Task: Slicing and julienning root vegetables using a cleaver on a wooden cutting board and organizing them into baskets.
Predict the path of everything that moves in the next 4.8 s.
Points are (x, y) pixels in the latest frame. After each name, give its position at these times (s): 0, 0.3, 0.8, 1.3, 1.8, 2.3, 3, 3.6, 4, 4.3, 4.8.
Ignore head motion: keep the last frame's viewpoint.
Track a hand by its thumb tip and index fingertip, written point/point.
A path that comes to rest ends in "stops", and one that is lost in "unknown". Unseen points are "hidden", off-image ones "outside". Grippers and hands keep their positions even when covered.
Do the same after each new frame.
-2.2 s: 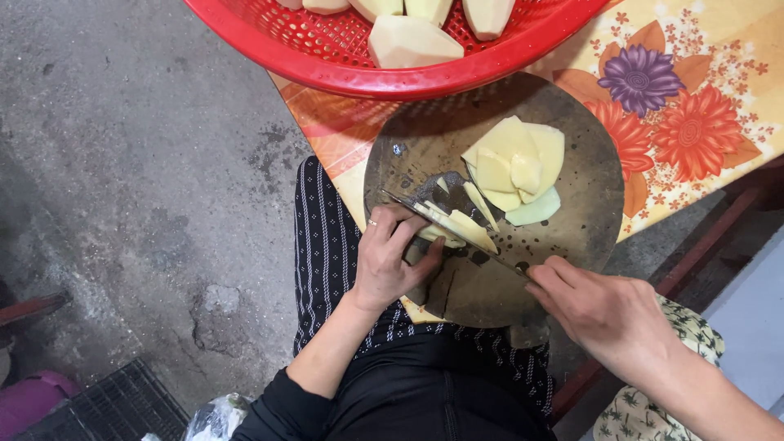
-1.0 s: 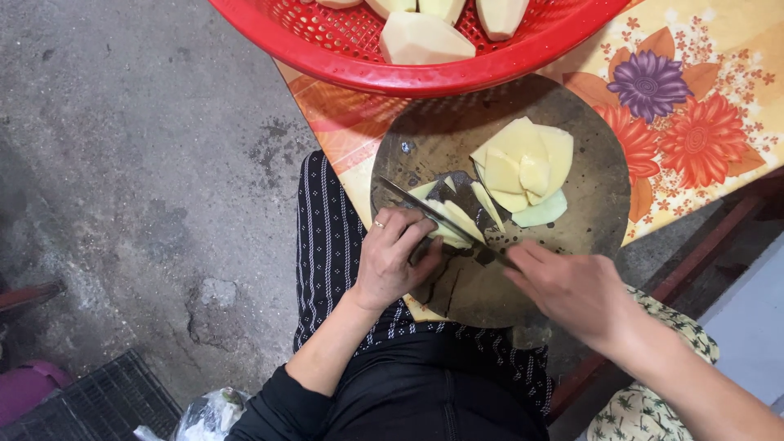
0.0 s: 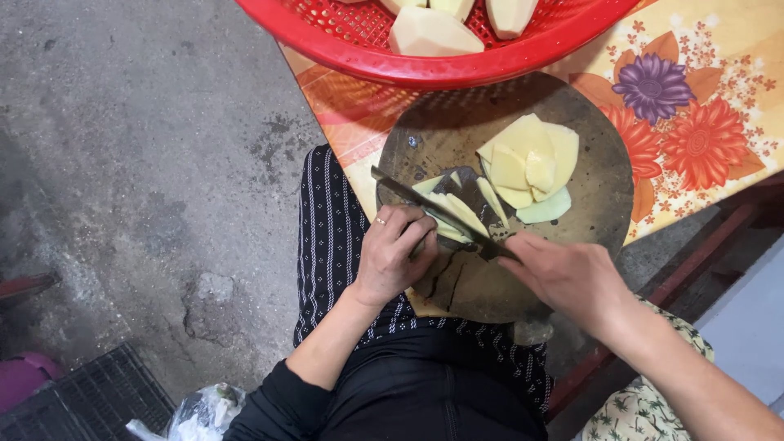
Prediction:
cleaver with wooden handle: (456, 224) (473, 237) (457, 227) (467, 232) (538, 274) (507, 269) (547, 337) (608, 257) (664, 269) (654, 274) (646, 271)
bunch of julienned vegetable strips: (453, 217) (460, 220) (455, 215) (474, 208) (492, 226) (482, 221) (504, 245) (471, 223) stops
left hand: (431, 227)/(435, 226) (427, 226)/(433, 227) (431, 226)/(435, 226) (439, 249)/(435, 242) (472, 250)/(478, 246) (466, 229)/(478, 224) (493, 269)/(511, 240) (496, 195)/(523, 166) (515, 194)/(555, 114) (514, 187)/(545, 137) (510, 189)/(539, 147)
right hand: (509, 255)/(517, 261) (533, 276)/(545, 277) (506, 266)/(515, 262) (528, 266)/(533, 269) (582, 278)/(565, 281) (552, 305)/(556, 275) (620, 387)/(599, 342) (610, 318)/(624, 323) (639, 332)/(653, 364) (629, 332)/(633, 348) (623, 325)/(629, 343)

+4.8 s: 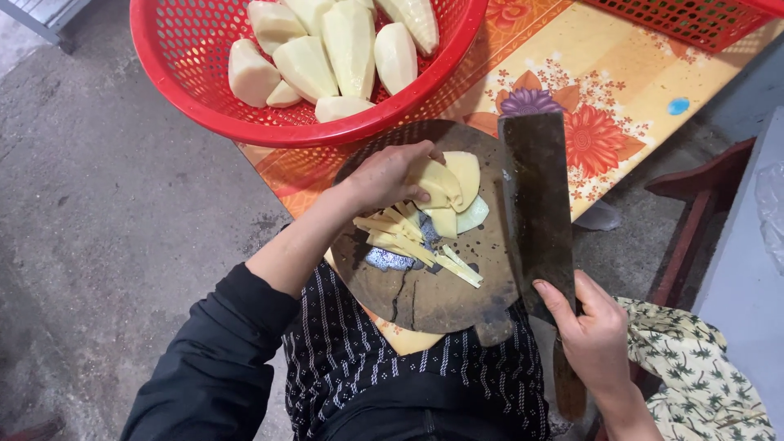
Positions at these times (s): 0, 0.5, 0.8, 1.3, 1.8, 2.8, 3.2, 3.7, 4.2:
cleaver with wooden handle: (543, 235) (533, 233) (533, 234) (527, 234) (522, 235) (418, 268) (423, 266) (426, 288) (404, 277)
small vegetable slice: hidden hidden hidden hidden (427, 203) (346, 270) (356, 257) stops
left hand: (428, 204)/(438, 167) (445, 220)/(443, 211) (444, 235)/(445, 220) (422, 215)/(419, 183) (422, 211)/(427, 192) (356, 283)/(342, 259) (353, 271)/(342, 255) (364, 265)/(354, 262) (362, 263)/(351, 263)
right hand: (542, 286)/(554, 301) (533, 285)/(547, 303) (533, 284)/(557, 309) (528, 284)/(551, 307) (525, 285)/(554, 310) (445, 297)/(457, 294) (456, 298)/(474, 297) (460, 312)/(457, 300) (434, 295)/(439, 293)

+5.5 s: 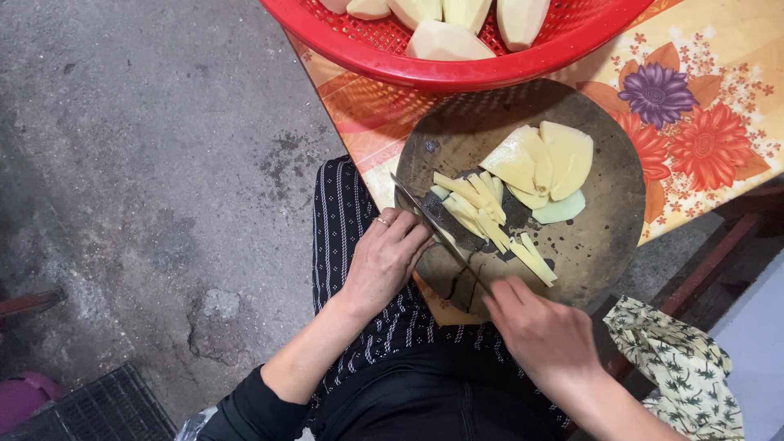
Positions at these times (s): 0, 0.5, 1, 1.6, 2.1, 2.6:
cleaver with wooden handle: (463, 262) (456, 249) (476, 265) (487, 251) (518, 277) (565, 281)
left hand: (433, 237)/(424, 237) (421, 238)/(420, 241) (423, 247)/(425, 238) (445, 250)/(445, 241) (513, 293)/(536, 286) (500, 251)/(515, 253)
right hand: (486, 297)/(496, 292) (477, 287)/(490, 285) (504, 311)/(511, 310) (509, 294)/(523, 287) (561, 296)/(551, 272) (617, 315)/(600, 284)

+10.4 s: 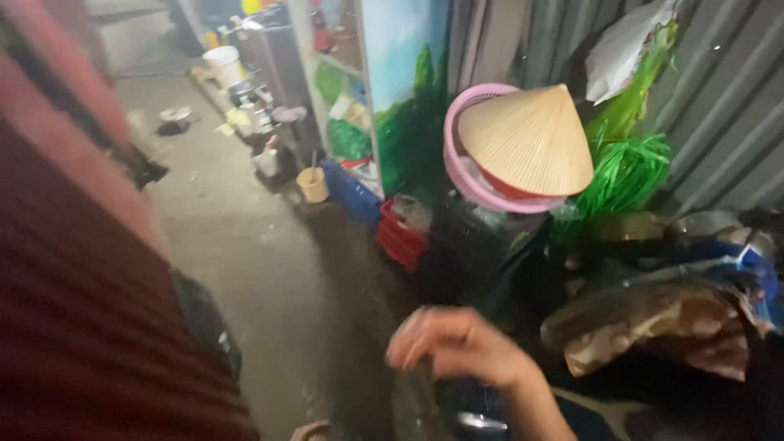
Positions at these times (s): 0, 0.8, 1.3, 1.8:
conical straw hat: (527, 138) (526, 96) (545, 68) (543, 57)
empty round red plastic basket: (514, 189) (514, 189) (545, 189) (587, 158)
right hand: (447, 363)/(414, 352) (544, 138)/(557, 148) (544, 168)/(543, 171) (520, 112)/(523, 115)

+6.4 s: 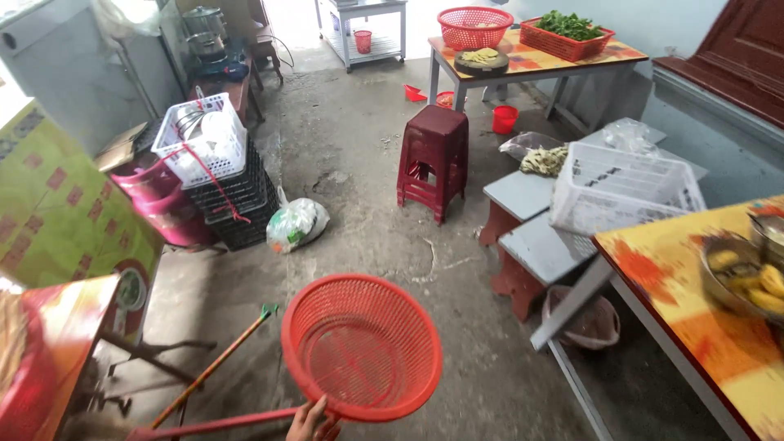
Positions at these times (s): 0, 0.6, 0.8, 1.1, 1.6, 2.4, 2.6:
empty round red plastic basket: (361, 347) (387, 163) (394, 107) (407, 60) (419, 37) (432, 44) (434, 44)
left hand: (336, 424)/(328, 393) (361, 186)/(360, 191) (374, 124)/(374, 128) (393, 73)/(389, 78) (413, 48)/(409, 53) (430, 49)/(426, 54) (432, 49)/(428, 54)
right hand: (502, 385)/(501, 387) (476, 192)/(478, 193) (463, 161)/(464, 161) (482, 170)/(485, 172) (482, 70)/(483, 69) (477, 55)/(478, 48) (477, 52)/(476, 44)

